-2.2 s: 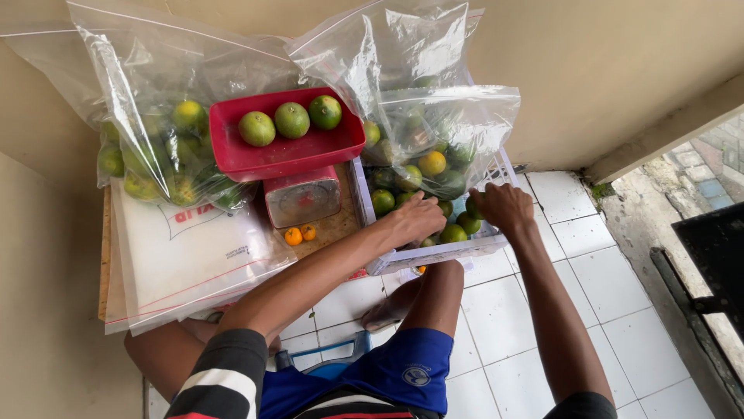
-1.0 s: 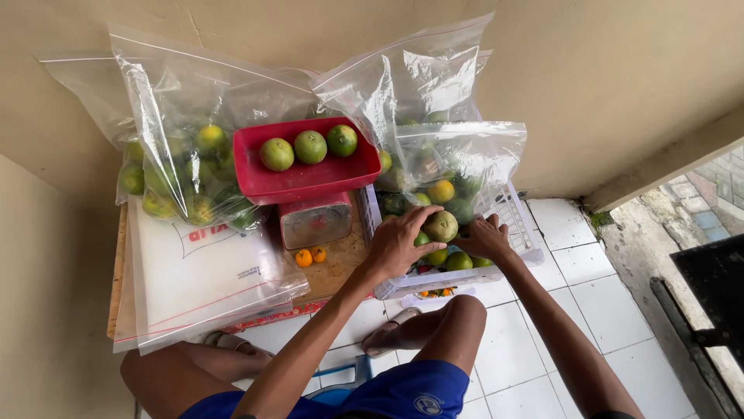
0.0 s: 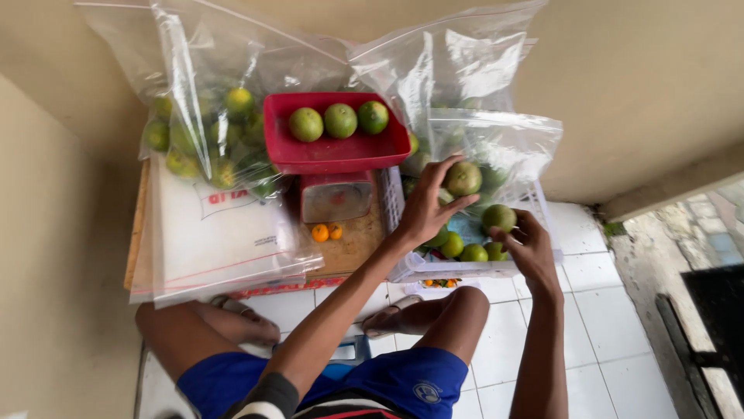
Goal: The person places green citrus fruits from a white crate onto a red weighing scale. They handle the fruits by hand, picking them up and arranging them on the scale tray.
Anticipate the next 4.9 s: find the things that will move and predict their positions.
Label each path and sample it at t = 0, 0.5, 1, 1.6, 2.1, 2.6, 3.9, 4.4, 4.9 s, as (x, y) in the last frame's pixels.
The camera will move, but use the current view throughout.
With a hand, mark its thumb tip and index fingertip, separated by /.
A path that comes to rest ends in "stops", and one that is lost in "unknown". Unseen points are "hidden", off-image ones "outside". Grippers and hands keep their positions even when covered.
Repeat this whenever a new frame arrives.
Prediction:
pale green citrus fruit: (463, 178) (462, 189) (459, 183) (459, 192) (450, 193) (453, 198) (455, 198) (453, 200) (455, 187)
green citrus fruit: (499, 220) (503, 204) (508, 221) (514, 213) (509, 209) (499, 211) (497, 208) (500, 215) (487, 206)
left hand: (476, 195)/(461, 154) (472, 207)/(468, 168) (473, 199)/(467, 164) (468, 204)/(470, 171) (468, 210)/(452, 169) (463, 216)/(465, 180) (466, 215)/(460, 175) (462, 205)/(461, 187) (461, 199)/(464, 166)
right hand: (494, 231)/(502, 211) (499, 201)/(521, 194) (536, 216)/(505, 208) (531, 215)/(512, 206) (501, 208)/(516, 195) (513, 209)/(504, 198) (477, 216)/(514, 199) (529, 214)/(496, 212) (473, 216)/(509, 210)

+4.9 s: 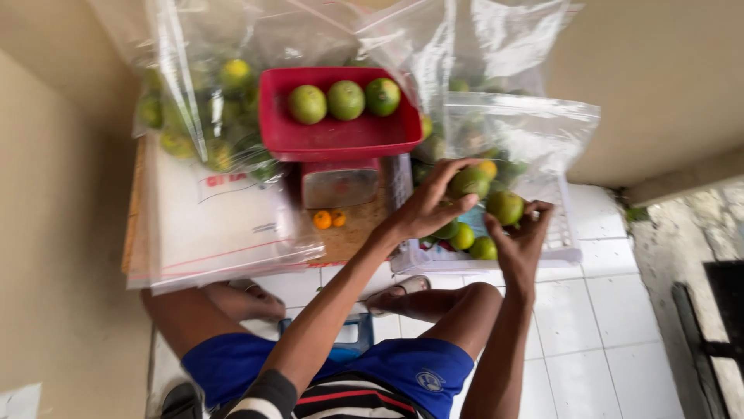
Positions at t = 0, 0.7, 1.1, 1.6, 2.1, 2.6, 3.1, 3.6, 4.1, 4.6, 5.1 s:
pale green citrus fruit: (470, 184) (466, 199) (473, 183) (468, 187) (469, 176) (467, 186) (468, 180) (473, 194) (469, 188) (460, 181) (307, 109)
green citrus fruit: (505, 207) (517, 216) (505, 204) (511, 213) (512, 204) (506, 207) (514, 214) (515, 212) (519, 216) (501, 203) (496, 204)
left hand: (476, 198)/(481, 159) (459, 181)/(472, 183) (479, 205)/(481, 157) (468, 186)/(469, 175) (473, 197)/(458, 158) (476, 197)/(467, 183) (467, 186)/(461, 178) (482, 215)/(481, 172) (473, 187)/(481, 164) (460, 210)/(458, 164) (322, 139)/(306, 90)
right hand: (488, 213)/(528, 209) (549, 213)/(517, 204) (487, 214)/(527, 206) (532, 209)/(510, 202) (516, 207)/(525, 195) (496, 210)/(516, 194) (515, 207)/(521, 197) (484, 212)/(532, 197) (547, 210)/(513, 206) (486, 220)/(518, 190) (480, 221)/(505, 190)

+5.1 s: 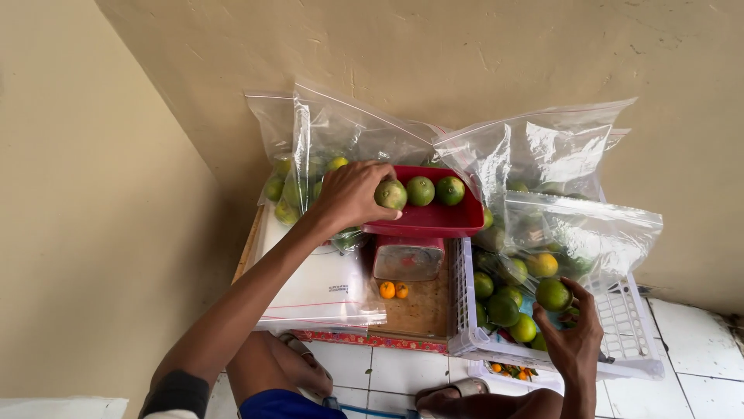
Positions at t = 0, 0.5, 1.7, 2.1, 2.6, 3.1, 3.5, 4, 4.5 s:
pale green citrus fruit: (391, 194) (386, 208) stops
green citrus fruit: (553, 293) (549, 295) (552, 307) (516, 264) (523, 267) (535, 269) (539, 279) (528, 276) (534, 283)
green citrus fruit: hidden hidden hidden (578, 347) (578, 347) (579, 345) (595, 304) (591, 301) (584, 303)
left hand: (399, 218)/(391, 181) (395, 227)/(374, 197) (538, 341)/(549, 272) (514, 264)/(522, 252) (520, 245)/(521, 251) (546, 281)/(538, 255) (548, 295)/(547, 258) (530, 278)/(534, 261) (543, 301)/(545, 260)
right hand: (537, 308)/(562, 280) (533, 308)/(559, 281) (577, 288)/(543, 299) (599, 316)/(591, 305) (566, 344)/(591, 346) (570, 343)/(589, 348) (594, 310)/(590, 289) (577, 307)/(606, 297) (554, 309)/(586, 292)

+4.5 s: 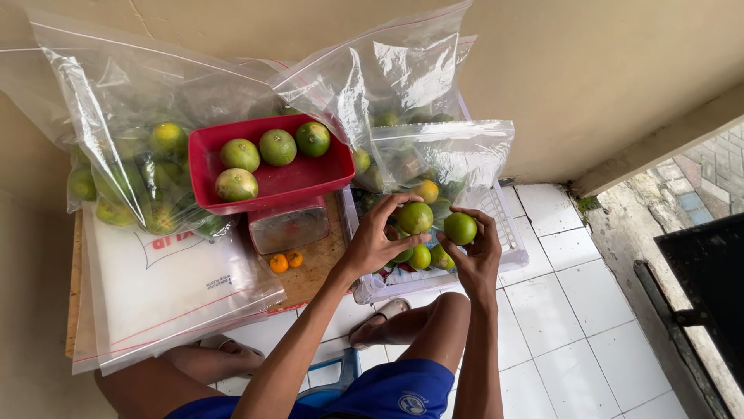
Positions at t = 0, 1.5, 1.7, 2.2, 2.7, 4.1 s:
green citrus fruit: (415, 218) (404, 212) (405, 206) (413, 214) (406, 206) (386, 220)
green citrus fruit: (459, 228) (460, 220) (460, 221) (464, 230) (451, 219) (436, 233)
left hand: (426, 233)/(421, 192) (392, 201)/(413, 196) (396, 205)/(412, 188) (420, 228)/(419, 190) (393, 204)/(407, 193) (395, 239)/(393, 194)
right hand: (439, 235)/(463, 211) (468, 223)/(465, 210) (446, 232)/(476, 210) (480, 222)/(453, 220) (448, 228)/(464, 207) (427, 237)/(458, 218)

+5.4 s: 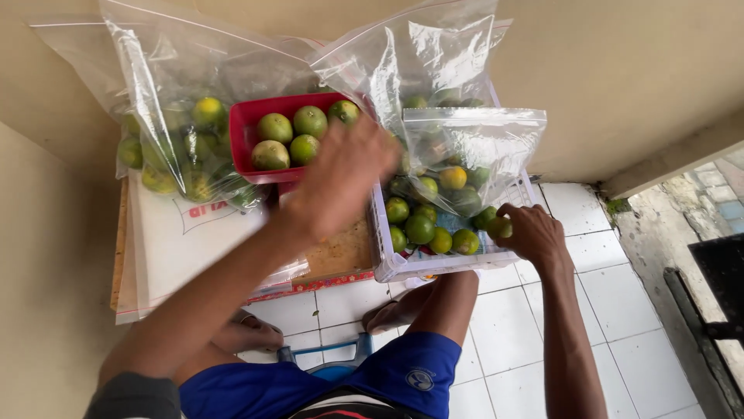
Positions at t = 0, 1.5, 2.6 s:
green citrus fruit: (501, 228) hidden (501, 243)
green citrus fruit: (396, 209) hidden (411, 174)
left hand: (363, 174)/(387, 165) (414, 219)/(409, 215) (415, 166)/(421, 163)
right hand: (494, 245)/(502, 218) (436, 216)/(427, 211) (410, 242)/(415, 225)

